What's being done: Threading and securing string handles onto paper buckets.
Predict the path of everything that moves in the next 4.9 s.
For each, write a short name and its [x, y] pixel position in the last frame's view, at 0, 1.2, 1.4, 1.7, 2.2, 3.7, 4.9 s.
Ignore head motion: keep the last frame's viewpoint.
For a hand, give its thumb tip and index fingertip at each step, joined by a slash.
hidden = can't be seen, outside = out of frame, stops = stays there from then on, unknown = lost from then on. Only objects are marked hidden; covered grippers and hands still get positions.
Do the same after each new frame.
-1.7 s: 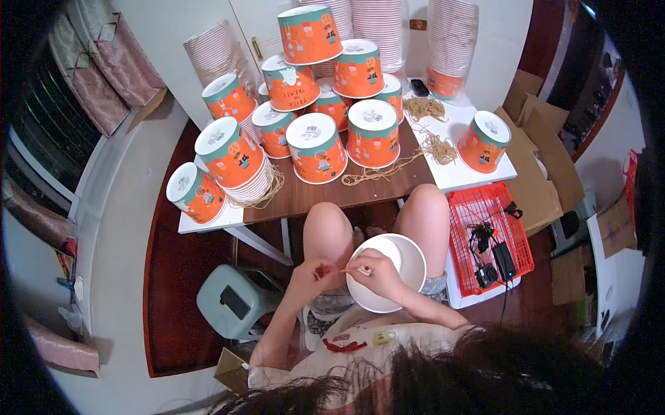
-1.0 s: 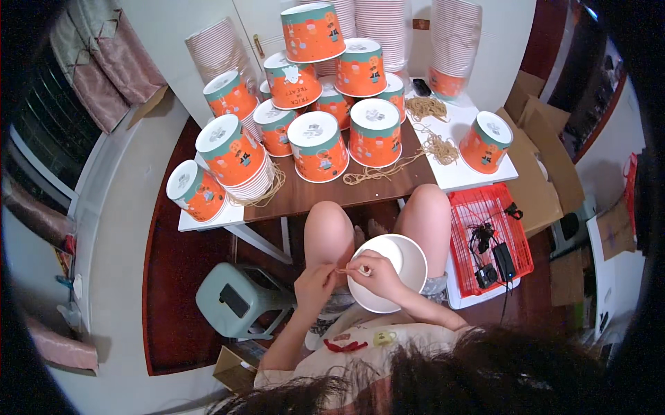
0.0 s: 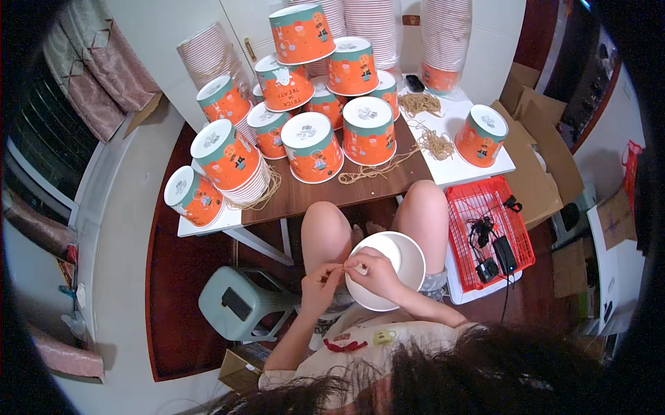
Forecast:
tan twine string: [344, 267] [346, 271] [346, 270] [348, 271] [349, 275] [343, 292] [341, 314]
left hand: [337, 270]/[341, 266] [339, 269]/[344, 269] [340, 272]/[346, 269] [347, 276]/[347, 270] [344, 277]/[343, 276] [330, 286]/[330, 282] [337, 324]/[339, 328]
right hand: [349, 270]/[350, 267] [353, 275]/[353, 271] [354, 272]/[354, 268] [355, 272]/[355, 267] [353, 273]/[354, 271] [355, 308]/[349, 312] [343, 341]/[347, 337]

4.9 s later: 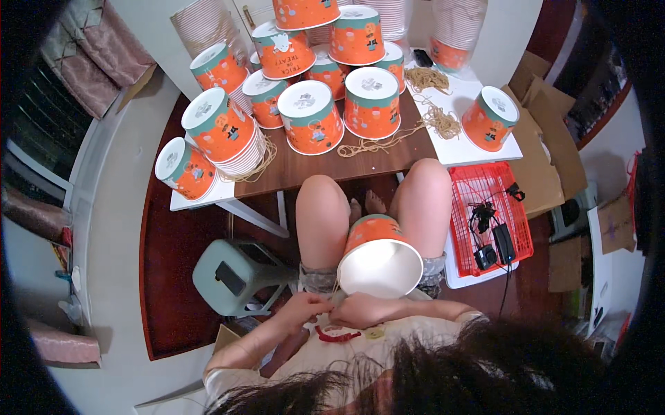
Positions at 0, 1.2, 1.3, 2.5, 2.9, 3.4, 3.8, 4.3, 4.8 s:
orange and teal paper bucket: [379, 260] [370, 257] [370, 257] [378, 248] stops
tan twine string: [335, 295] [328, 287] [328, 286] [421, 242] [409, 253] [404, 268] [386, 269] [364, 273] [340, 259]
left hand: [330, 305]/[332, 309] [331, 271]/[328, 277] [328, 268]/[326, 274] [414, 240]/[415, 234] [392, 272]/[397, 258] [391, 275]/[393, 284] [367, 262]/[374, 264] [360, 286]/[361, 285] [331, 263]/[330, 261]
right hand: [336, 323]/[340, 319] [342, 325]/[334, 324] [343, 325]/[335, 324] [443, 249]/[429, 262] [441, 211]/[437, 219] [440, 223]/[435, 236] [398, 298]/[394, 301] [376, 276]/[375, 273] [349, 263]/[349, 259]

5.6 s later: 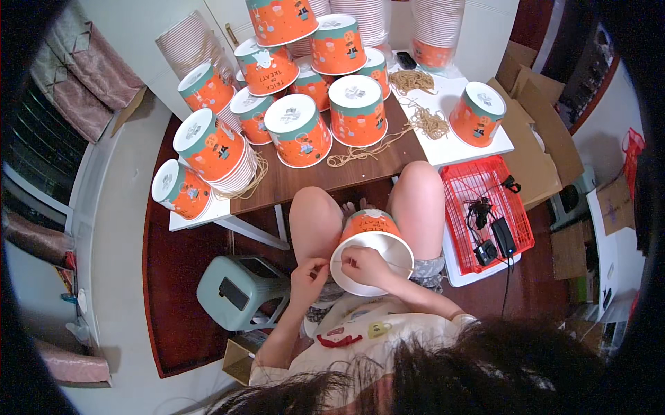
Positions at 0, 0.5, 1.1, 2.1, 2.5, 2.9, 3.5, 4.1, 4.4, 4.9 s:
tan twine string: [336, 261] [335, 262] [335, 264] [333, 255] [332, 229] [332, 222] [345, 228] [346, 240] [342, 243] [338, 246]
left hand: [326, 266]/[325, 260] [328, 267]/[329, 257] [328, 267]/[325, 261] [327, 255]/[329, 254] [324, 236]/[327, 234] [330, 239]/[335, 235] [345, 242]/[346, 242] [335, 244]/[338, 246] [333, 245]/[335, 245] [335, 244]/[329, 241]
right hand: [344, 265]/[346, 262] [342, 266]/[343, 262] [340, 266]/[340, 261] [336, 262]/[336, 250] [335, 231]/[340, 234] [334, 225]/[331, 231] [350, 221]/[343, 222] [355, 244]/[358, 242] [343, 274]/[343, 269] [341, 252]/[342, 247]

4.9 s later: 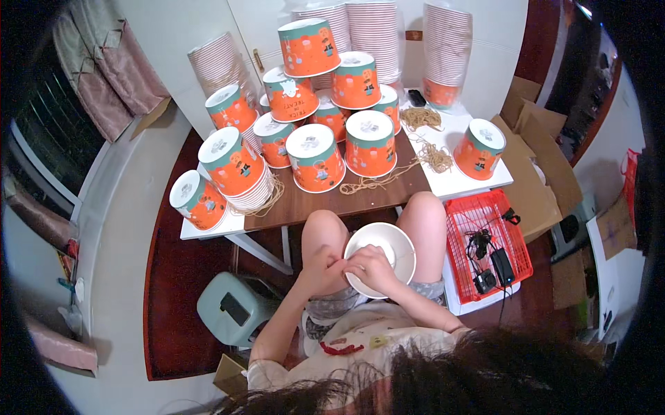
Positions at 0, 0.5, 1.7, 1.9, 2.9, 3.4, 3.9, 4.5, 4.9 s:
left hand: [343, 263]/[338, 260] [346, 277]/[345, 273] [344, 273]/[342, 267] [344, 271]/[342, 267] [342, 270]/[335, 269] [340, 268]/[333, 266] [345, 279]/[346, 274] [340, 272]/[342, 272] [341, 275]/[340, 273]

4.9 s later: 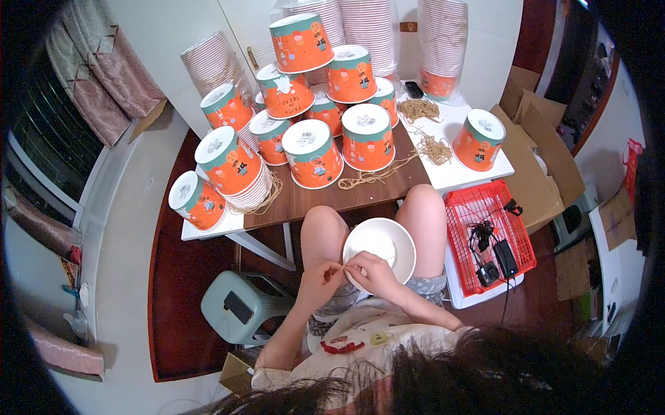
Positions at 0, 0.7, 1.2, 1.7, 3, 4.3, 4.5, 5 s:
tan twine string: [344, 268] [352, 277] [358, 276] [359, 281] [362, 283] [359, 281] [358, 281] [355, 285]
left hand: [341, 272]/[339, 269] [349, 280]/[348, 278] [353, 279]/[352, 275] [356, 287]/[354, 282] [356, 286]/[355, 282] [372, 296]/[375, 295] [367, 294]/[371, 292] [350, 296]/[352, 295]
right hand: [350, 270]/[350, 268] [359, 280]/[361, 277] [362, 282]/[364, 278] [365, 286]/[366, 282] [373, 290]/[373, 285] [384, 299]/[383, 294] [385, 301]/[385, 299] [379, 315]/[374, 307]

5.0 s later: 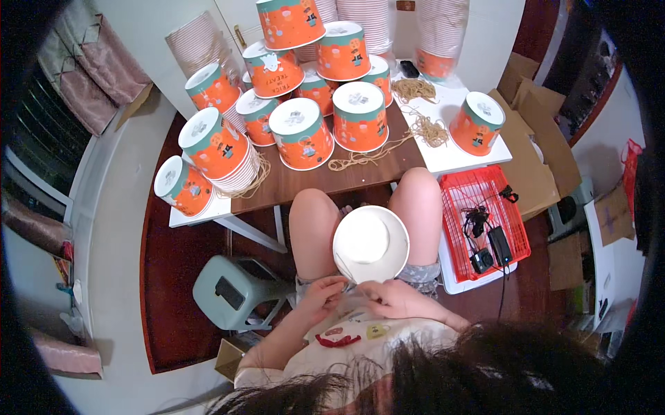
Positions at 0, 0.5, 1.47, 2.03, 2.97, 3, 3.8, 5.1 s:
orange and teal paper bucket: [371, 244] [370, 246] [364, 257] [367, 255] [160, 100] [160, 100] [194, 127] [210, 140]
tan twine string: [346, 272] [339, 279] [336, 298] [330, 296] hidden hidden hidden hidden
orange and teal paper bucket: [477, 123] [477, 123] [477, 123] [477, 123] [477, 123] [477, 123] [477, 123] [474, 110]
left hand: [341, 283]/[343, 282] [338, 285]/[343, 288] [327, 282]/[329, 287] [327, 280]/[325, 281] [162, 145]/[162, 117] [163, 143]/[164, 116] [198, 171]/[202, 150] [280, 218]/[275, 202]
right hand: [371, 304]/[366, 296] [354, 320]/[352, 314] [351, 334]/[335, 332] [356, 334]/[338, 331] [225, 186]/[213, 178] [221, 179]/[210, 172] [248, 196]/[239, 188] [483, 110]/[487, 108]

